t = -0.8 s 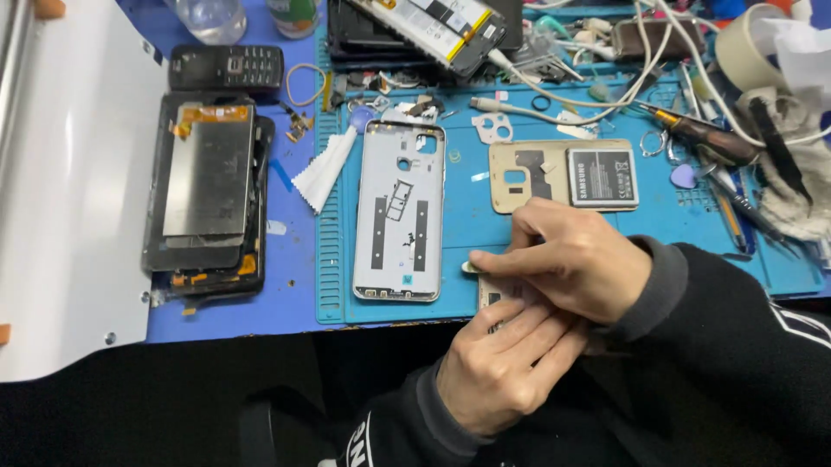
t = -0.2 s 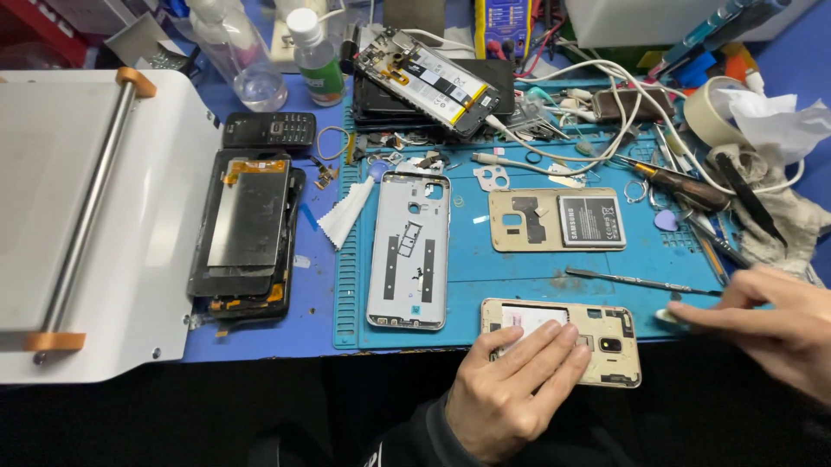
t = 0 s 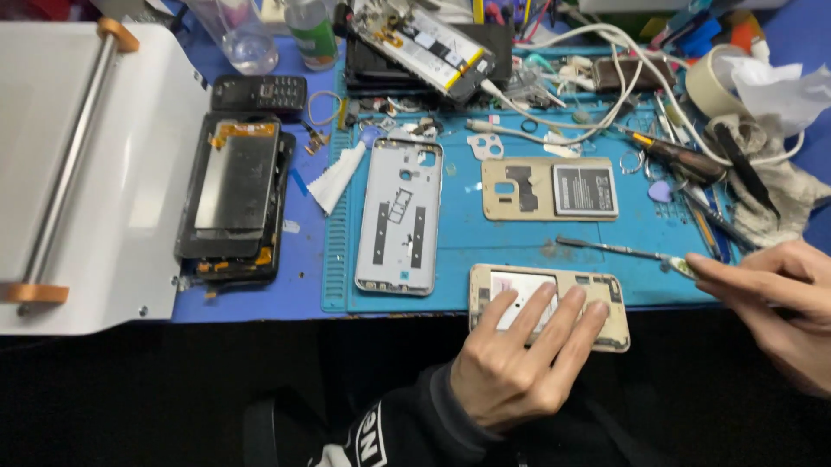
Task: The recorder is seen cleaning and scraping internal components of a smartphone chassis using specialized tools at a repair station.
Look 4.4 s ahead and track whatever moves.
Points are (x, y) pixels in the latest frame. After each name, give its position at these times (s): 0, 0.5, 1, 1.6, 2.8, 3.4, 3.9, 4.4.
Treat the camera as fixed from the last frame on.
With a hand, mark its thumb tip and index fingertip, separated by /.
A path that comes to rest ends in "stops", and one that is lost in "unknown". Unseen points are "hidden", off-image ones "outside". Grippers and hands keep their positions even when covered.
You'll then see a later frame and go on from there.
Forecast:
gold smartphone chassis: (549, 307) (556, 346) (548, 346) (547, 347) (544, 335) (562, 293) (583, 266) (584, 256)
small white and green brush: (688, 270) (651, 278) (509, 271) (499, 274) (674, 272) (770, 239) stops
dirty gray rag: (766, 188) (766, 188) (766, 188) (766, 188) (766, 188) (766, 188) outside hidden
left hand: (578, 336)/(597, 302) (557, 400)/(544, 399) (543, 385)/(563, 357) (541, 383)/(562, 355) (545, 373)/(562, 352) (612, 338)/(645, 306) (608, 311)/(607, 249) (613, 332)/(603, 251)
right hand: (706, 287)/(698, 258) (672, 293)/(659, 263) (552, 285)/(510, 268) (556, 293)/(506, 275) (704, 304)/(666, 281) (786, 195)/(795, 172) outside unknown

